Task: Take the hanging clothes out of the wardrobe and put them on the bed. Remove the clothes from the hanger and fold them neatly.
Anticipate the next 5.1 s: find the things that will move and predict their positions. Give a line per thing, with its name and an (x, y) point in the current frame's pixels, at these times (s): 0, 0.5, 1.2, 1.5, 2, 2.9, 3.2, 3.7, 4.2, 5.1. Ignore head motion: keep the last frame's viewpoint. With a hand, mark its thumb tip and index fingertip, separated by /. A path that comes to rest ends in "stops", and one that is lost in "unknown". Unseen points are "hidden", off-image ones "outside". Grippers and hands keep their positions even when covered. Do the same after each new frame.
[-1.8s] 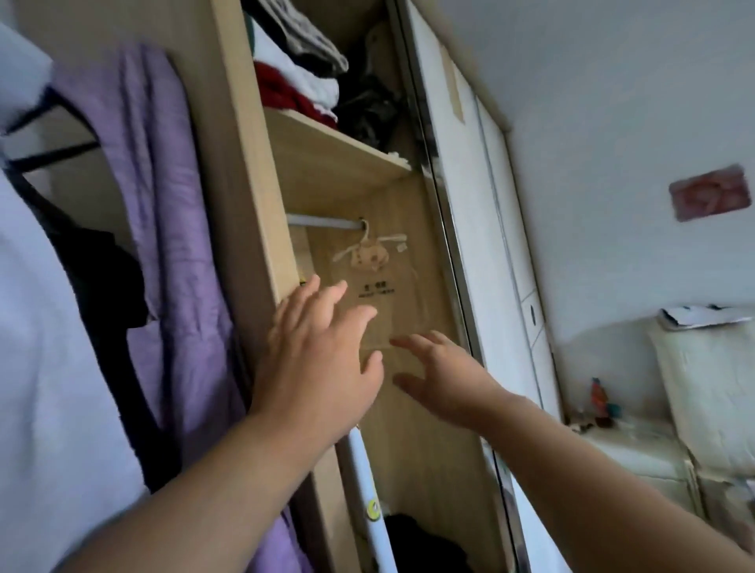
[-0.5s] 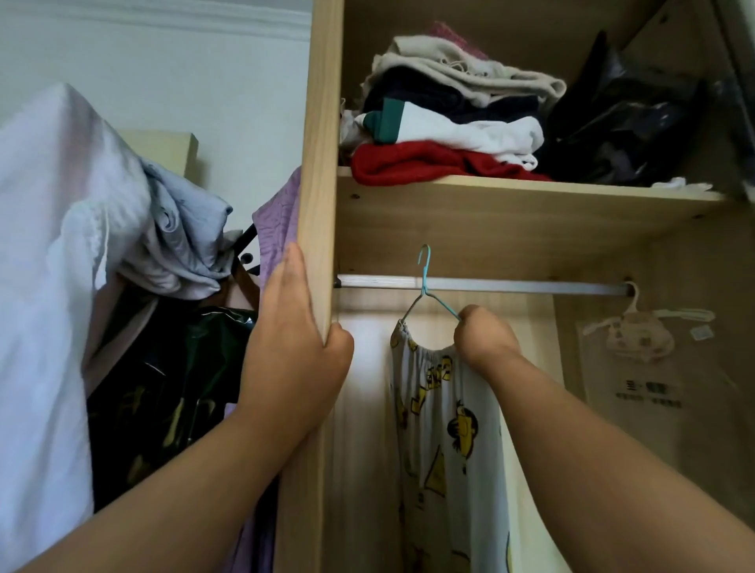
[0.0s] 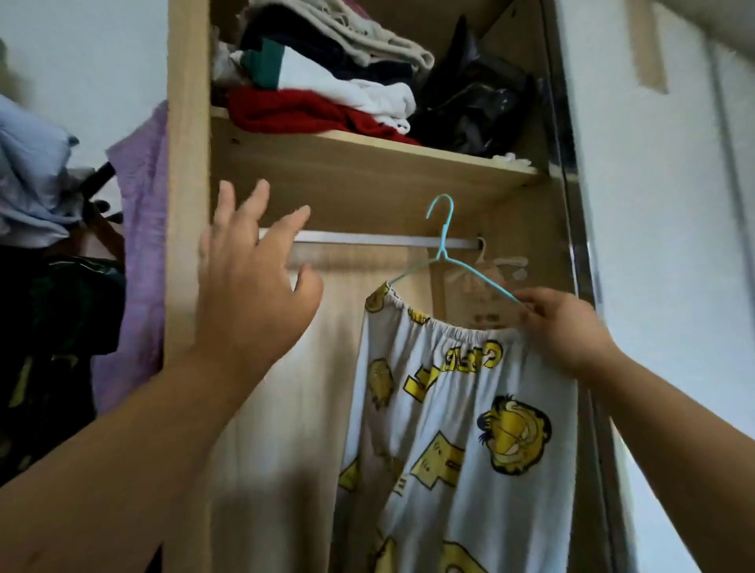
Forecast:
Garfield print pants on teal hanger: (458, 443) outside hidden hidden hidden hidden hidden hidden hidden hidden
left hand: (304, 273)/(302, 210) (652, 451)/(635, 420) outside unknown
right hand: (519, 306)/(502, 295) outside unknown

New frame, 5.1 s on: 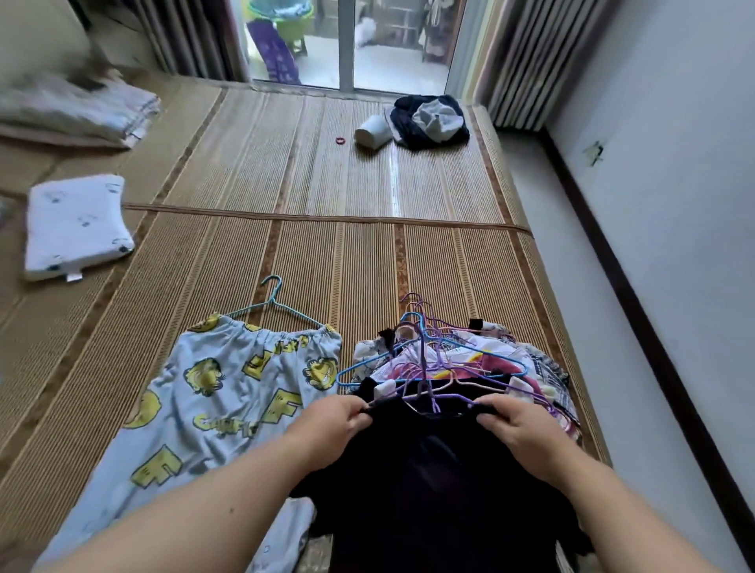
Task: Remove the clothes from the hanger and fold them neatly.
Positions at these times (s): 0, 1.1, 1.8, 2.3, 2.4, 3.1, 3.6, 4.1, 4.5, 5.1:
black T-shirt on purple hanger: (436, 496) outside (54, 435) (61, 437) stops
pink floral dress on purple hanger: hidden hidden hidden hidden (230, 480) (230, 480) (482, 545) outside outside outside
left hand: (369, 414)/(364, 425) outside outside outside outside (293, 546)/(312, 483) (411, 468)/(408, 429) (397, 449)/(397, 454) (160, 533)/(145, 557) outside
right hand: (476, 417)/(465, 407) outside (62, 329)/(82, 310) (17, 391)/(43, 355) (28, 425)/(56, 382) outside/(447, 527) (504, 426)/(496, 409) (512, 455)/(508, 467) (333, 522)/(318, 543) outside

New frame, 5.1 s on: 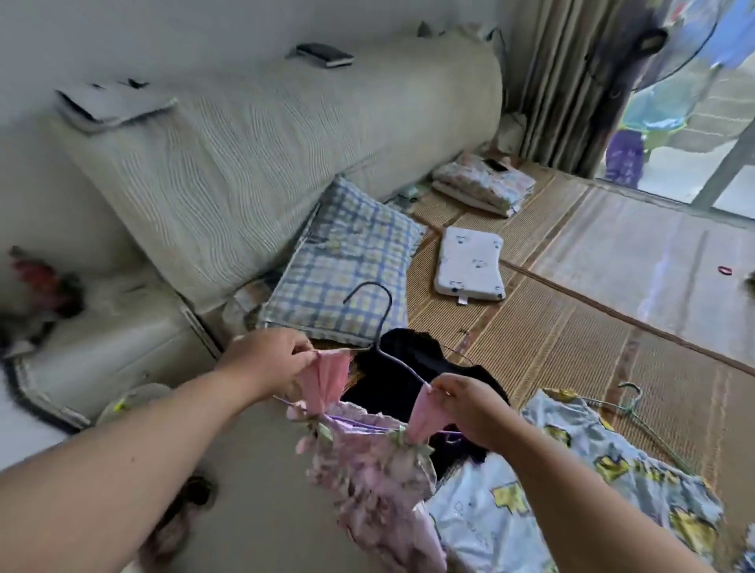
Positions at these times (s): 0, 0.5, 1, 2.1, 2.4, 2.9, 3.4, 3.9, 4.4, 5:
pink floral dress on purple hanger: (372, 473) (301, 335) (306, 298) (315, 331) stops
left hand: (315, 351)/(312, 355) (261, 225)/(258, 233) (276, 222)/(275, 227) (386, 296)/(407, 283) (458, 476)/(497, 458) outside outside outside outside outside
right hand: (432, 392)/(427, 405) (355, 258)/(350, 264) (346, 241)/(341, 244) (406, 315)/(429, 301) (483, 571)/(527, 561) outside outside outside outside unknown

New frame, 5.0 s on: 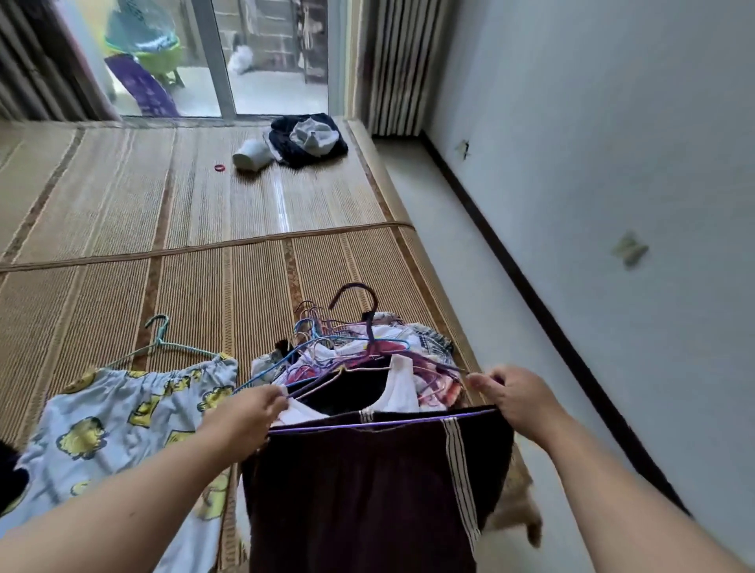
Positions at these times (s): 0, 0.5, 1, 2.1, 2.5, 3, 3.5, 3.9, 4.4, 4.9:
brown striped shorts on purple hanger: (372, 496) (551, 470) (754, 393) (451, 240) (404, 243) (379, 265) stops
white tank top on pale pink hanger: (383, 396) (383, 396) (383, 396) (383, 396) (383, 396) (383, 396) (383, 396) (383, 396) (377, 451) (435, 382)
left hand: (283, 395)/(280, 413) (538, 341)/(551, 353) (713, 307)/(736, 313) (429, 198)/(440, 197) (363, 219)/(372, 217) (330, 251)/(324, 251) (372, 258)/(344, 259) (385, 383)/(350, 389) (369, 430)/(331, 436) (343, 380)/(284, 374)
right hand: (467, 371)/(489, 397) outside outside (473, 140)/(476, 147) (371, 158)/(374, 162) (338, 202)/(329, 201) (375, 236)/(351, 234) (377, 342)/(350, 338) (368, 373)/(365, 374) (355, 317)/(363, 321)

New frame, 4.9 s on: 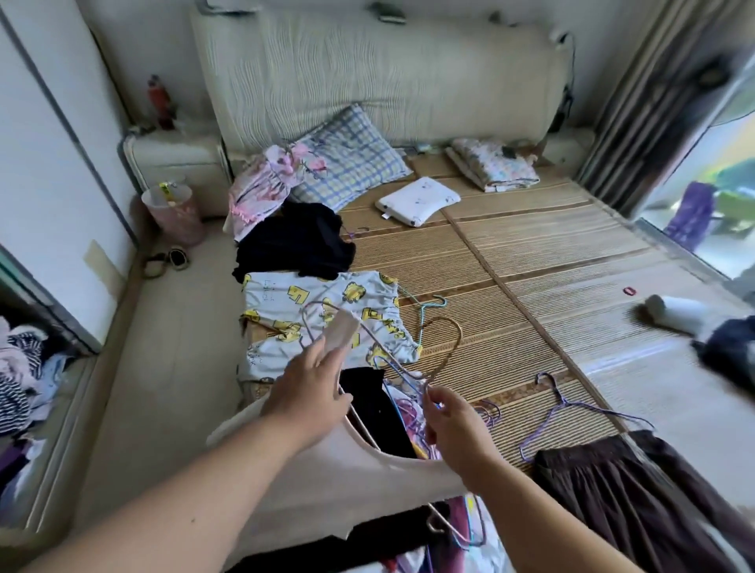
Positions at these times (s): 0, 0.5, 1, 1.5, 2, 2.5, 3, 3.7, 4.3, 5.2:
white tank top on pale pink hanger: (330, 473) (484, 524) outside outside (752, 532) (626, 458) (644, 502) stops
black skirt on blue hanger: (377, 419) (377, 419) (377, 419) (377, 419) (377, 419) (377, 419) (377, 419) (377, 419) (324, 465) (335, 465)
left hand: (350, 392)/(346, 337) (416, 238)/(423, 194) outside outside (657, 408)/(661, 411) (559, 380)/(558, 391) (625, 417)/(614, 388) outside (364, 524)/(362, 479) (346, 469)/(348, 426)
right hand: (423, 401)/(418, 408) (690, 346)/(686, 340) outside outside outside (660, 390)/(656, 393) (667, 416)/(657, 388) outside/(609, 571) (434, 505)/(443, 486) (454, 440)/(448, 442)

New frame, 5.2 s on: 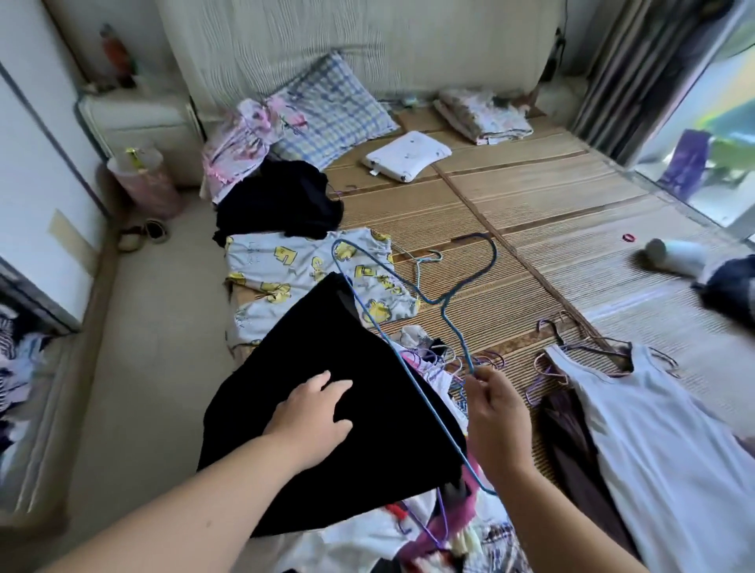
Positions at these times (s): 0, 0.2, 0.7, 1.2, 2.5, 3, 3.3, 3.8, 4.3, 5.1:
black skirt on blue hanger: (336, 413) (313, 415) (196, 410) (79, 353) (276, 268) (338, 298) (343, 307) (318, 284) stops
white red-trimmed top on purple hanger: (360, 543) (360, 543) (360, 543) (360, 543) (360, 543) (360, 543) (360, 543) (360, 543) (319, 461) (268, 442)
left hand: (349, 417)/(349, 373) (301, 368)/(287, 292) unknown
right hand: (466, 377)/(460, 379) (429, 359)/(419, 352) unknown

